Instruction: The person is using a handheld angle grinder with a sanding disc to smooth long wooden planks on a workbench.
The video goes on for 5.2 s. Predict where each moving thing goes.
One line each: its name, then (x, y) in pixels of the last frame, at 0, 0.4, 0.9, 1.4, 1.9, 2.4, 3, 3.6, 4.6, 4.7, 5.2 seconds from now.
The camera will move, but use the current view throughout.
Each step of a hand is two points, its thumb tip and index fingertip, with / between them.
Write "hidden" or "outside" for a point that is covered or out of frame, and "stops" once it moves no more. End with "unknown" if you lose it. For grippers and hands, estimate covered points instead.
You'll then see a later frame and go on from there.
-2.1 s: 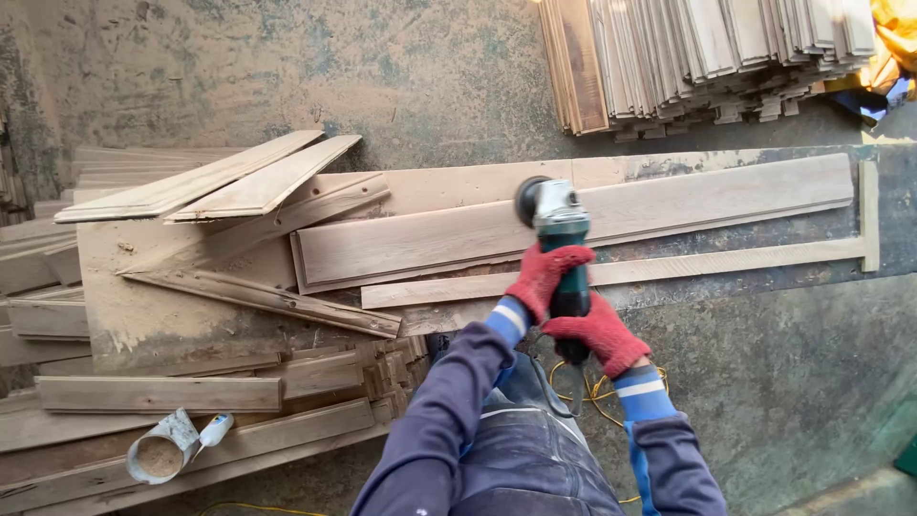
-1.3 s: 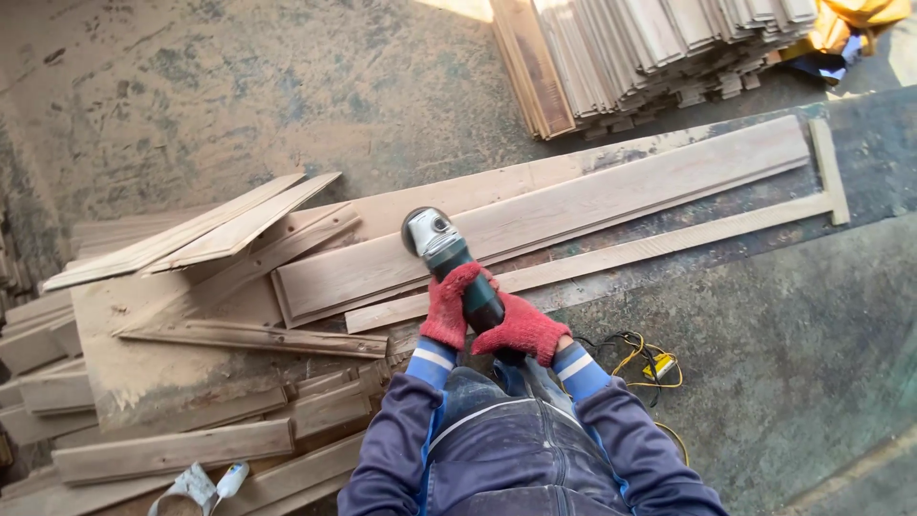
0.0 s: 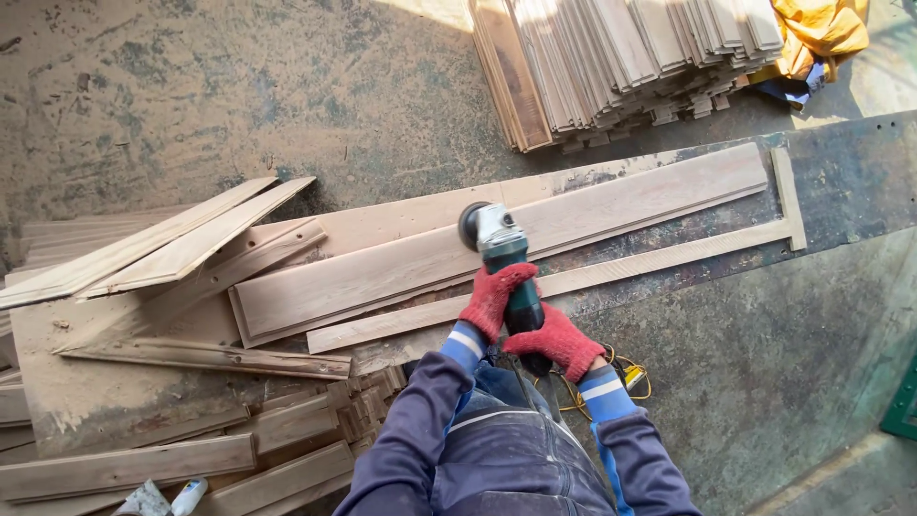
teal angle grinder with sanding disc: (507, 268) (550, 266) (447, 291) (391, 315) (503, 289) (393, 319) (435, 312) (358, 329) (700, 362) (720, 390) (747, 419)
long pale grooved wooden plank: (520, 239) (520, 239) (520, 239) (520, 239) (520, 239) (520, 239) (520, 239) (520, 239) (485, 253) (484, 243) (489, 251)
left hand: (546, 269)/(525, 262) (579, 266)/(557, 257) (481, 289)/(465, 282) (420, 308)/(412, 302) (529, 297)/(513, 284) (422, 320)/(412, 311) (466, 317)/(456, 306) (376, 322)/(378, 319) (558, 242)/(559, 224) (564, 228)/(565, 213) (575, 228)/(568, 222)
right hand: (504, 344)/(518, 322) (531, 335)/(547, 323) (448, 376)/(466, 346) (407, 405)/(419, 361) (490, 377)/(507, 355) (407, 412)/(422, 369) (435, 404)/(456, 368) (392, 416)/(398, 366) (656, 378)/(656, 358) (680, 407)/(683, 380) (704, 426)/(707, 405)

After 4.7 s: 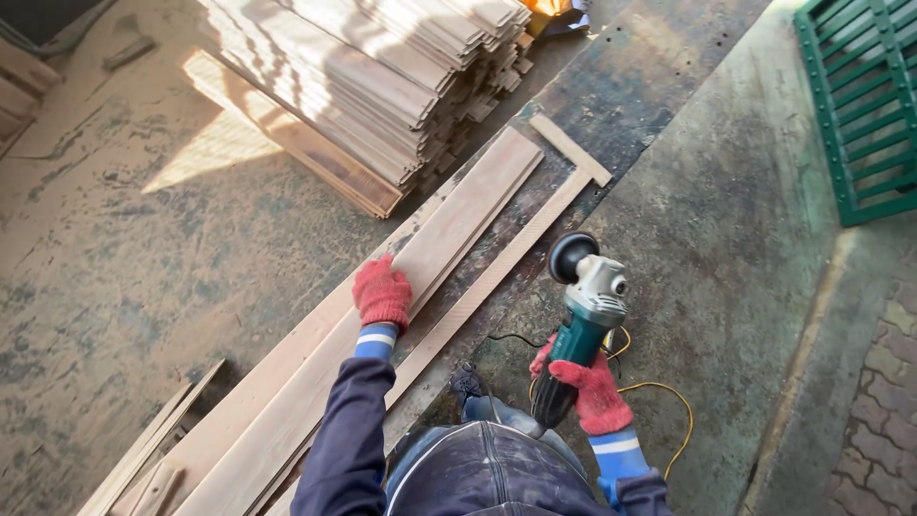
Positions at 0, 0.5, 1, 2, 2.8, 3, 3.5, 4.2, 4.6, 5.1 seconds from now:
teal angle grinder with sanding disc: (583, 330) (637, 326) (482, 281) (313, 427) (381, 345) (350, 368) (261, 476) (385, 337) (335, 382) (364, 358)
left hand: (395, 274)/(389, 260) (404, 267)/(397, 265) (451, 329)/(436, 295) (343, 394)/(343, 384) (402, 333)/(400, 323) (375, 348)/(373, 337) (284, 438)/(283, 427) (408, 322)/(402, 315) (357, 359)/(354, 352) (384, 342)/(379, 334)
right hand: (556, 374)/(554, 340) (603, 363)/(603, 335) (485, 336)/(472, 305) (304, 505)/(311, 453) (392, 409)/(391, 378) (350, 435)/(360, 394) outside (379, 397)/(389, 366) (335, 448)/(338, 413) (360, 419)/(369, 385)

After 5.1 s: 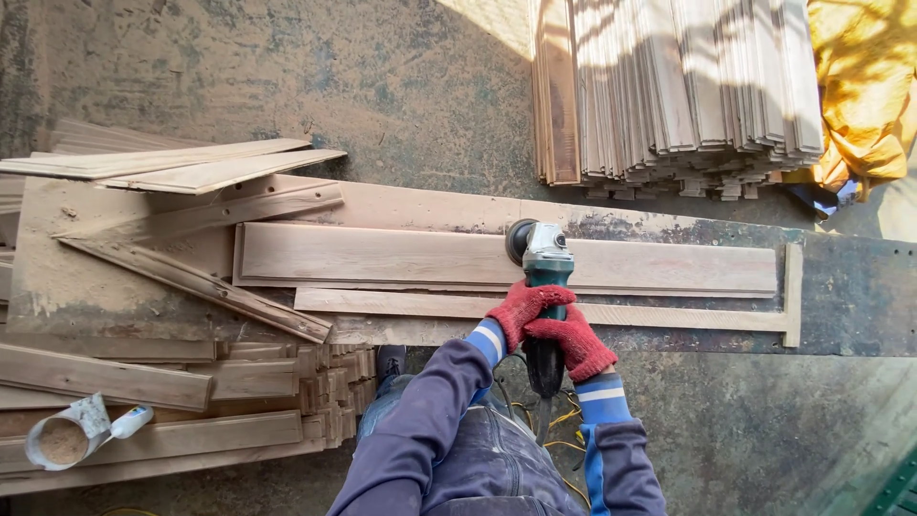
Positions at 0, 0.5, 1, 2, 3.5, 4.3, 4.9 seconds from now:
teal angle grinder with sanding disc: (546, 292) (530, 292) (539, 292) (468, 287) (417, 292) (542, 309) (501, 290)
left hand: (567, 298)/(556, 287) (557, 299)/(543, 289) (566, 301)/(552, 290) (477, 283)/(473, 278) (447, 289)/(439, 282) (565, 322)/(556, 308) (527, 296)/(518, 286)
right hand: (517, 328)/(531, 312) (508, 332)/(519, 313) (512, 333)/(523, 316) (443, 336)/(460, 314) (393, 349)/(408, 324) (515, 354)/(528, 333) (475, 337)/(489, 318)

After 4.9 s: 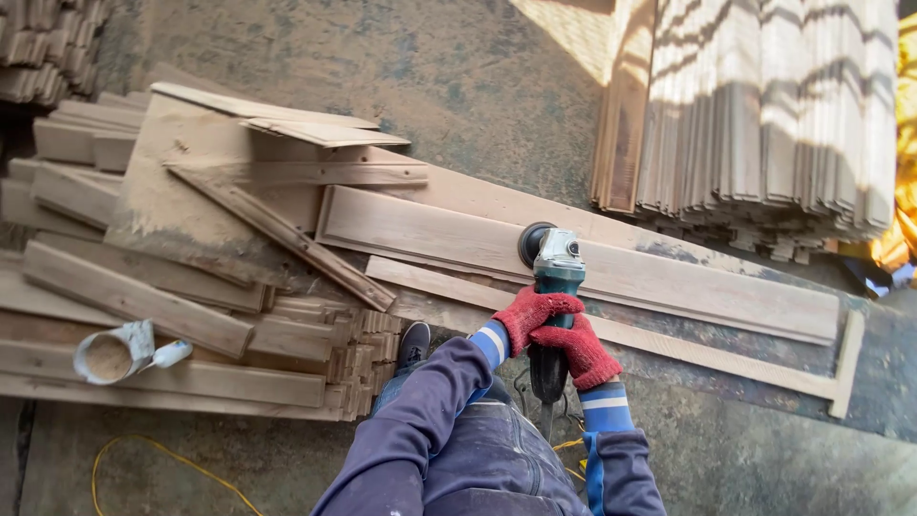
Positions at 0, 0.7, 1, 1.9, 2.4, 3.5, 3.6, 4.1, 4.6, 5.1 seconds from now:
teal angle grinder with sanding disc: (555, 295) (409, 250) (432, 260) (443, 270) (528, 285) outside outside outside outside outside
long pale grooved wooden plank: (580, 268) (580, 268) (580, 268) (580, 268) (580, 268) (562, 266) (567, 269) (765, 199) (794, 178) (530, 259)
left hand: (580, 306)/(568, 295) (439, 250)/(437, 242) (460, 265)/(455, 256) (466, 277)/(466, 267) (543, 291)/(524, 280) (600, 305)/(584, 284) (615, 305)/(604, 291) (895, 253)/(883, 242) outside (590, 290)/(582, 286)
right hand: (525, 336)/(538, 321) (368, 295)/(388, 278) (392, 307)/(410, 291) (423, 322)/(427, 298) (500, 318)/(513, 293) outside outside outside outside outside

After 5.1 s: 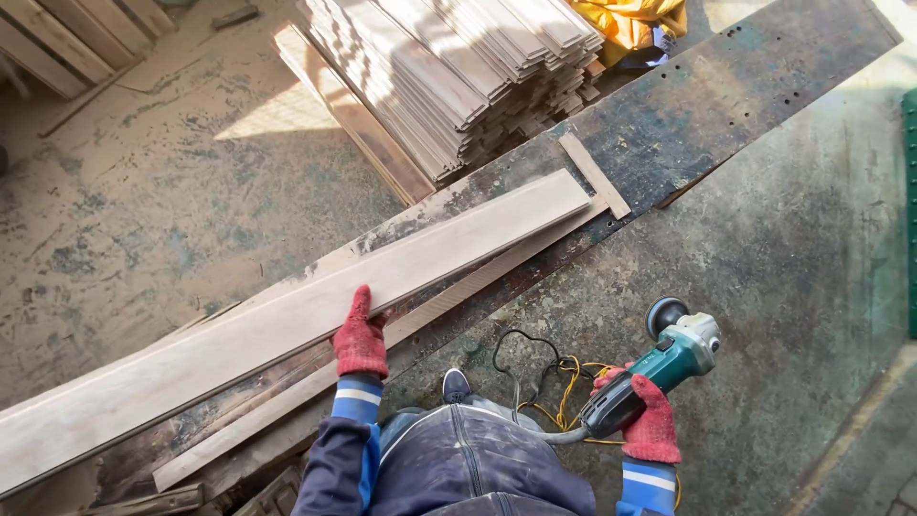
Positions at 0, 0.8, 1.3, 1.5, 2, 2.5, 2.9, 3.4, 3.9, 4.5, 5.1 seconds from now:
teal angle grinder with sanding disc: (658, 370) (640, 326) (630, 301) (618, 323) (654, 362) (648, 357) (605, 318) (392, 312) (238, 416) (251, 407) (226, 419)
long pale grooved wooden plank: (337, 302) (402, 277) (379, 274) (353, 297) stops
left hand: (361, 294)/(364, 293) (365, 289)/(405, 293) (396, 286)/(410, 298) (374, 314)/(356, 299) (392, 297)/(371, 261) (392, 305)/(372, 267) (336, 325)/(295, 318) (324, 391)/(342, 350) (248, 423)/(253, 404) (245, 418)/(260, 395) (224, 422)/(238, 403)

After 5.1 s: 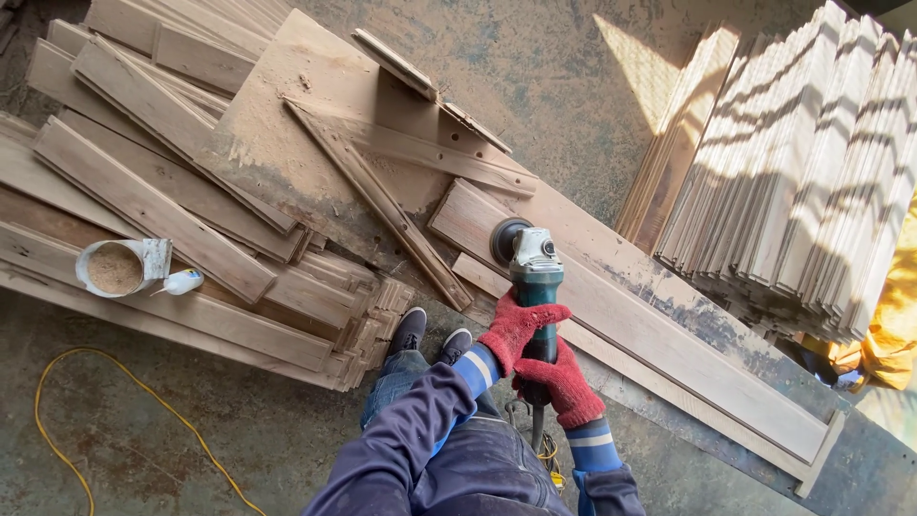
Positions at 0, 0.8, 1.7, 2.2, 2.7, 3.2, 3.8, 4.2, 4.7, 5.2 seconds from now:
teal angle grinder with sanding disc: (536, 297) (489, 257) (509, 256) (469, 266) (468, 270) (477, 247) (619, 336) (593, 318) (508, 272) (484, 252)
left hand: (561, 315)/(546, 294) (514, 262)/(498, 255) (533, 268)/(515, 256) (500, 267)/(480, 263) (500, 279)/(491, 276) (509, 252)/(492, 243) (640, 358)/(628, 341) (615, 338)/(605, 323) (539, 284)/(522, 270) (512, 261)/(497, 250)
right hand: (521, 366)/(524, 346) (472, 323)/(487, 313) (480, 327)/(496, 317) (461, 338)/(475, 322) (466, 341)/(480, 324) (465, 318)/(481, 305) (577, 388)/(575, 375) (556, 375)/(555, 367) (474, 341)/(489, 332) (458, 320)/(472, 312)

